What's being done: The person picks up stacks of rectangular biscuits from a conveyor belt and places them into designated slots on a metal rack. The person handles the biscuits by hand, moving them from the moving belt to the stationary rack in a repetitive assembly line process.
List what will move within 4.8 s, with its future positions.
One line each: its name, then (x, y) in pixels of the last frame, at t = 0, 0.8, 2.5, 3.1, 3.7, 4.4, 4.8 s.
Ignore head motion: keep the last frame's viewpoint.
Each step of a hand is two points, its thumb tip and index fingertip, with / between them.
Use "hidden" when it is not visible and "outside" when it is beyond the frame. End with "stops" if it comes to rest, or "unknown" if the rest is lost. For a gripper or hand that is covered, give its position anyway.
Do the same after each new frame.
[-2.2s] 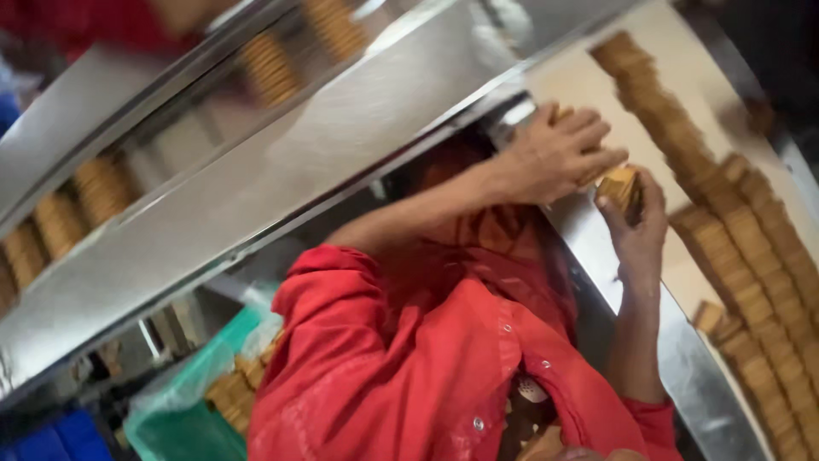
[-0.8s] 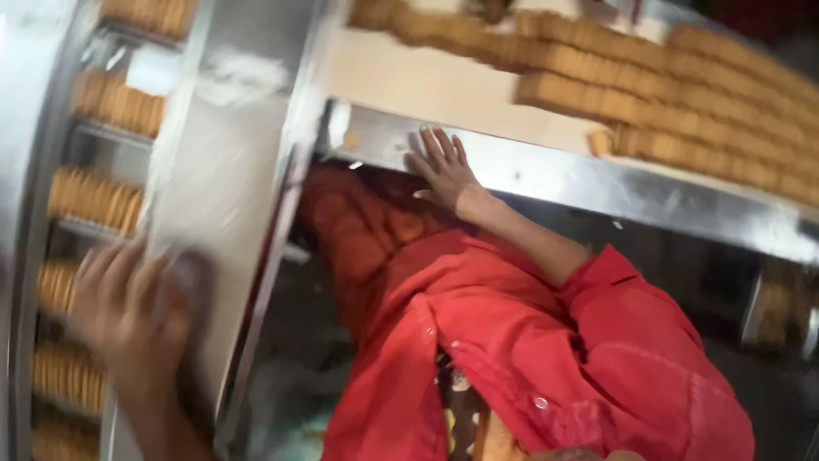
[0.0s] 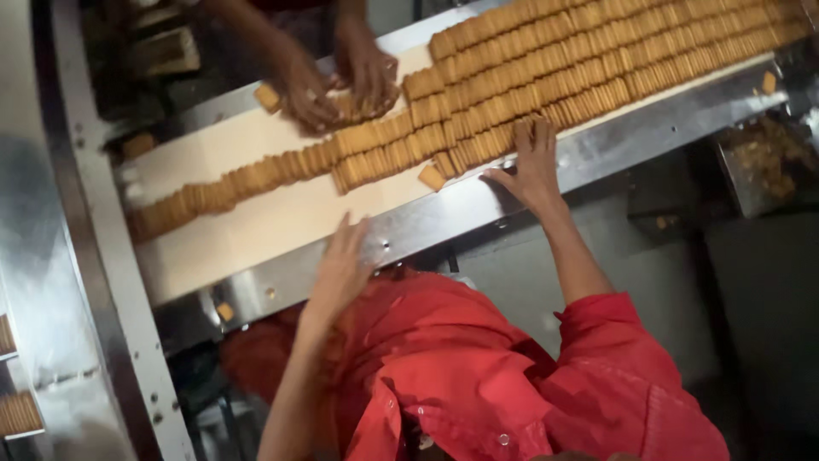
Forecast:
stack of rectangular biscuits: (466, 155) (414, 231) outside hidden hidden hidden hidden
stack of rectangular biscuits: (504, 140) (448, 222) hidden outside hidden hidden hidden
stack of rectangular biscuits: hidden hidden hidden hidden (330, 237) (347, 276) (372, 293)
stack of rectangular biscuits: hidden hidden hidden hidden (353, 312) (440, 319) (470, 348)
stack of rectangular biscuits: hidden hidden hidden hidden hidden (397, 258) (407, 288)
stack of rectangular biscuits: hidden hidden hidden hidden hidden (436, 243) (444, 268)
left hand: (374, 262)/(361, 216) (417, 251)/(399, 221) outside outside outside (375, 296)/(354, 267) (395, 308)/(375, 278)
right hand: (485, 175)/(524, 121) (442, 240)/(447, 206) unknown

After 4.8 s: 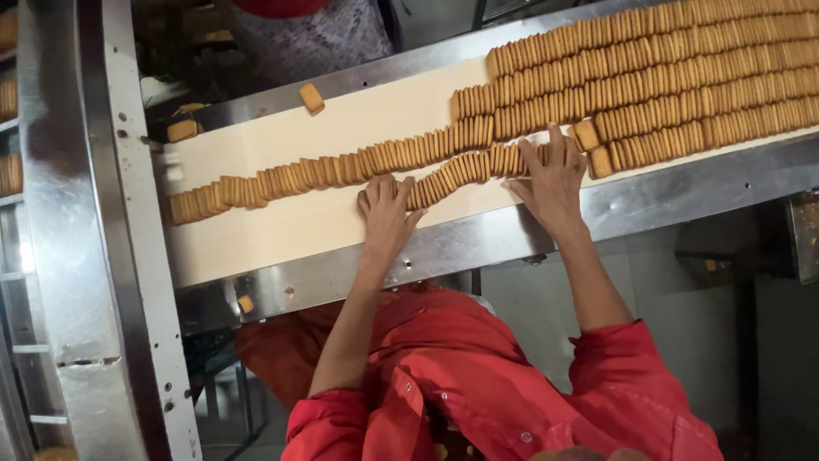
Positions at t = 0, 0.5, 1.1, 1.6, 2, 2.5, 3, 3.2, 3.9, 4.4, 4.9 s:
stack of rectangular biscuits: (404, 195) (369, 227) outside outside outside hidden hidden hidden hidden hidden hidden
stack of rectangular biscuits: (537, 156) (466, 206) (30, 380) outside hidden hidden hidden hidden hidden hidden hidden
stack of rectangular biscuits: (445, 179) (401, 199) (401, 199) (401, 199) (401, 199) (401, 199) (401, 199) (404, 220) (330, 287) (327, 266) outside
stack of rectangular biscuits: (482, 165) (443, 170) (443, 170) (443, 170) (443, 170) (443, 170) (443, 170) (443, 193) (370, 267) (383, 255) (137, 395)
left hand: (425, 213)/(411, 177) (381, 223)/(365, 185) (26, 456)/outside outside outside (334, 283)/(300, 241) (398, 218)/(379, 182) (418, 234)/(396, 189) (359, 264)/(342, 234) (383, 240)/(379, 221) outside
right hand: (506, 187)/(525, 144) (504, 164)/(522, 131) (166, 277)/(98, 257) (11, 141)/(17, 142) (103, 328)/(65, 294) (364, 261)/(368, 215) (444, 191)/(467, 131) (438, 220)/(450, 179) (385, 271)/(381, 235) (395, 255)/(385, 220) (182, 372)/(139, 337)

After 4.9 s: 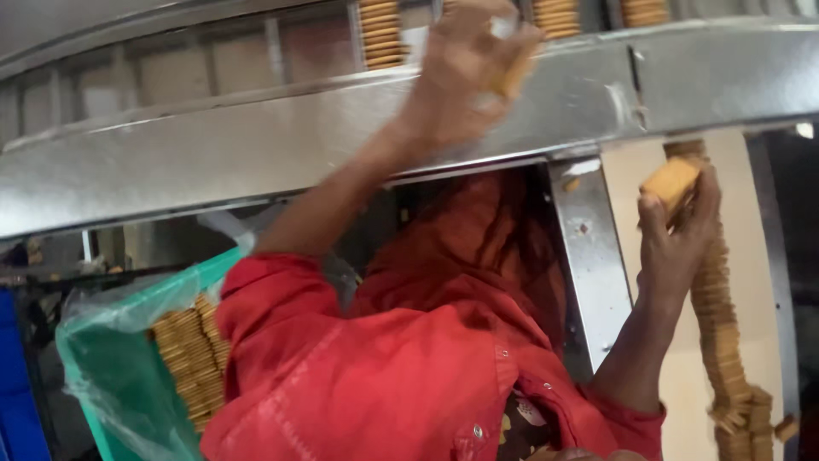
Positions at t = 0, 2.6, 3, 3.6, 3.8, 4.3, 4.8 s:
stack of rectangular biscuits: hidden outside outside (692, 433) (695, 323) (473, 57) (475, 21)
left hand: (509, 83)/(534, 36) (298, 51)/(305, 49) (294, 49)/(301, 48) (362, 94)/(366, 84) (383, 84)/(388, 72) (418, 48)/(428, 31) (426, 71)/(439, 51)
right hand: (642, 200)/(692, 169) outside outside (686, 414)/(690, 435) (673, 313)/(702, 301) (459, 87)/(461, 21) (460, 50)/(451, 24)

